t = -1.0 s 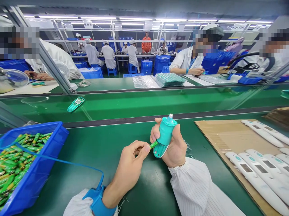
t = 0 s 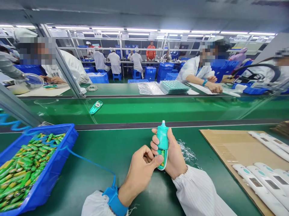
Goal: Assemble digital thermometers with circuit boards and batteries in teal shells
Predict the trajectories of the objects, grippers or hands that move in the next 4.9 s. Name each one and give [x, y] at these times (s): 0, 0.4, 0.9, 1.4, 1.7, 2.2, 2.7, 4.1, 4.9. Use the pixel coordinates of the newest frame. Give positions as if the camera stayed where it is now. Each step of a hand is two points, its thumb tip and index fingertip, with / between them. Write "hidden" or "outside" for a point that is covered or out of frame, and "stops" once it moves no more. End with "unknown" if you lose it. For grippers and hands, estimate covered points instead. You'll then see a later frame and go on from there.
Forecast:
teal and white thermometer: [163, 145] [155, 109] [168, 107] stops
teal shell with circuit board: [96, 107] [96, 107] [96, 107] [122, 122] [149, 137] [141, 140] [143, 141] [133, 140] [131, 141]
white thermometer front cover: [261, 189] [261, 189] [261, 189] [261, 189] [261, 189] [261, 189] [261, 189] [243, 176] [230, 165]
left hand: [161, 154]/[151, 158] [137, 139]/[136, 148] [115, 124]/[117, 125] unknown
right hand: [167, 127]/[154, 130] [155, 116]/[157, 107] [146, 143]/[145, 137] [148, 142]/[146, 139] [152, 136]/[154, 134] [146, 144]/[146, 146] [150, 141]/[149, 140] [245, 175]/[258, 185] [224, 164]/[228, 161]

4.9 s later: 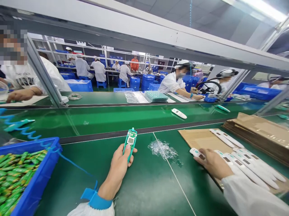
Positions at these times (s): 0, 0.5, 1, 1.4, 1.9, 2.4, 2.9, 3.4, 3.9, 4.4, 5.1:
teal shell with circuit board: [131, 143] [137, 144] [142, 145] [139, 146] [142, 150] [145, 152] [149, 149] [152, 145] [152, 145] [151, 144] [151, 147]
white thermometer front cover: [200, 156] [142, 144] [143, 149] [140, 147] [145, 152] [148, 154] [153, 153] [155, 150] [155, 151] [155, 150] [154, 153]
green and yellow battery: hidden hidden hidden hidden hidden hidden [115, 141] [146, 153] [140, 152] [149, 154] [149, 159]
left hand: [133, 142]/[134, 148] [136, 146]/[134, 140] [141, 153]/[141, 145] [141, 151]/[140, 146] [141, 167]/[138, 151] [39, 155]/[33, 148] [115, 142]/[112, 141] [147, 153]/[146, 156] [144, 153]/[143, 149] [151, 158]/[149, 164] [151, 156]/[144, 159]
right hand: [197, 156]/[200, 154] [141, 140]/[137, 138] [150, 135]/[142, 136] [146, 138]/[140, 137] [138, 146]/[136, 143] [140, 143]/[138, 142] [150, 134]/[142, 137] [155, 132]/[146, 134] [155, 132]/[146, 134] [155, 133]/[145, 135] [155, 135]/[145, 137]

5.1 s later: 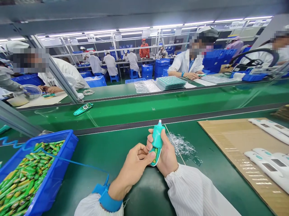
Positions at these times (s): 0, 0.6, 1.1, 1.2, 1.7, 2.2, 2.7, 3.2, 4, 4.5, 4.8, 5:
teal shell with circuit board: [157, 143] [145, 138] [150, 108] [147, 109] [189, 99] stops
white thermometer front cover: [160, 150] [152, 116] [150, 106] [147, 108] [189, 98] stops
green and yellow battery: [155, 155] [160, 149] hidden hidden hidden hidden hidden hidden hidden hidden hidden hidden
teal shell with circuit board: [84, 109] [84, 109] [84, 109] [84, 109] [84, 109] [103, 119] [140, 137] [125, 127] [133, 140] [136, 137] [139, 138] [141, 138]
white thermometer front cover: [270, 169] [270, 169] [270, 169] [270, 169] [270, 169] [270, 169] [270, 169] [270, 169] [143, 146] [146, 136] [142, 144] [145, 143]
left hand: [157, 153]/[150, 155] [152, 147]/[148, 151] [139, 141]/[138, 147] [133, 143]/[134, 145] [100, 113]/[96, 112] unknown
right hand: [163, 129]/[151, 130] [146, 123]/[144, 131] [156, 110]/[158, 104] [154, 116]/[155, 109] [140, 142]/[140, 140] [143, 137]/[141, 136] [146, 136]/[147, 140] [205, 144]/[203, 138] [150, 136]/[152, 136] [142, 140]/[143, 131] [148, 133]/[146, 129] [153, 129]/[147, 129]

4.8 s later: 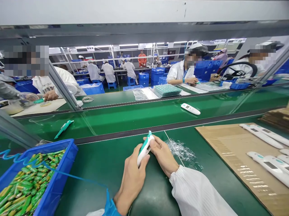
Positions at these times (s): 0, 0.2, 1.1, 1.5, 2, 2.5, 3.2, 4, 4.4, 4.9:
teal shell with circuit board: [145, 146] [148, 145] [149, 153] [150, 156] [155, 157] [159, 151] [162, 147] [160, 150] [162, 142] [158, 146]
white thermometer front cover: [145, 151] [148, 150] [151, 156] [153, 158] [159, 158] [164, 156] [166, 155] [165, 160] [167, 149] [161, 155]
green and yellow battery: hidden hidden hidden hidden hidden [130, 141] [161, 158] [161, 162] [163, 151] [153, 156]
left hand: [148, 155]/[145, 143] [148, 156]/[148, 145] [138, 165]/[138, 153] [62, 155]/[63, 154] [51, 157]/[53, 155] [132, 144]/[132, 141] [165, 163]/[162, 169] [168, 164]/[159, 163] [150, 151]/[149, 155] [156, 157]/[155, 163]
right hand: [151, 140]/[148, 136] [155, 136]/[149, 136] [143, 148]/[144, 144] [145, 147]/[146, 143] [150, 143]/[147, 140] [160, 134]/[151, 136] [167, 131]/[155, 131] [165, 134]/[153, 135] [163, 124]/[154, 127] [160, 131]/[151, 131]

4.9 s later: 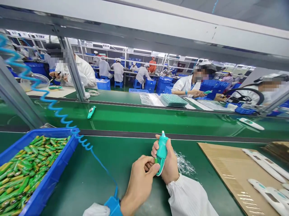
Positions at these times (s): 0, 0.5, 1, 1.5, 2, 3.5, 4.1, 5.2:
teal shell with circuit board: [162, 152] [160, 155] [162, 154] [162, 156] [153, 120] [211, 123] stops
white thermometer front cover: [164, 162] [163, 163] [165, 163] [166, 165] [153, 119] [211, 122] stops
green and yellow battery: [156, 161] [157, 164] [159, 163] [161, 168] hidden hidden hidden hidden
teal shell with circuit board: [92, 112] [92, 112] [92, 112] [92, 112] [92, 112] [148, 153] [142, 151] [155, 150]
white thermometer front cover: [272, 197] [272, 197] [272, 197] [272, 197] [272, 197] [272, 197] [272, 197] [198, 160]
left hand: [159, 163]/[157, 169] [159, 167]/[159, 176] [158, 166]/[159, 175] [166, 172]/[152, 170] [141, 149]/[139, 156] [141, 153]/[143, 152] [138, 149]/[137, 147] [144, 146]/[146, 146]
right hand: [167, 138]/[157, 136] [166, 139]/[155, 137] [168, 139]/[157, 137] [167, 141]/[155, 139] [154, 121]/[156, 116] [148, 153]/[150, 157] [164, 159]/[164, 163] [195, 154]/[195, 159]

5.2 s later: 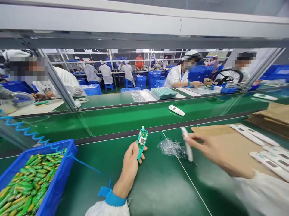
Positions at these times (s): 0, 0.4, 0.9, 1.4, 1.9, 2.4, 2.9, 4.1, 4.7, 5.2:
teal shell with circuit board: [142, 143] [144, 142] [150, 145] [150, 144] [152, 143] [147, 147] [148, 150] [162, 146] [163, 145] [160, 145]
white thermometer front cover: [187, 144] [150, 140] [151, 148] [152, 148] [153, 147] [148, 148] [150, 150] [169, 151] [169, 152] [166, 150]
green and yellow battery: hidden hidden hidden hidden hidden hidden hidden [142, 140] [162, 154] [161, 157]
left hand: [139, 142]/[143, 142] [146, 147]/[143, 139] [150, 153]/[148, 143] [150, 153]/[150, 143] [149, 154]/[148, 144] [151, 153]/[150, 151] [153, 164]/[149, 151] [146, 143]/[144, 142] [163, 158]/[162, 163] [165, 159]/[154, 162]
right hand: [186, 139]/[188, 143] [147, 142]/[146, 138] [157, 134]/[151, 135] [159, 134]/[152, 135] [158, 136]/[153, 137] [153, 140]/[146, 139] [143, 150]/[144, 144] [163, 131]/[154, 132] [166, 131]/[155, 131] [163, 133]/[151, 135]

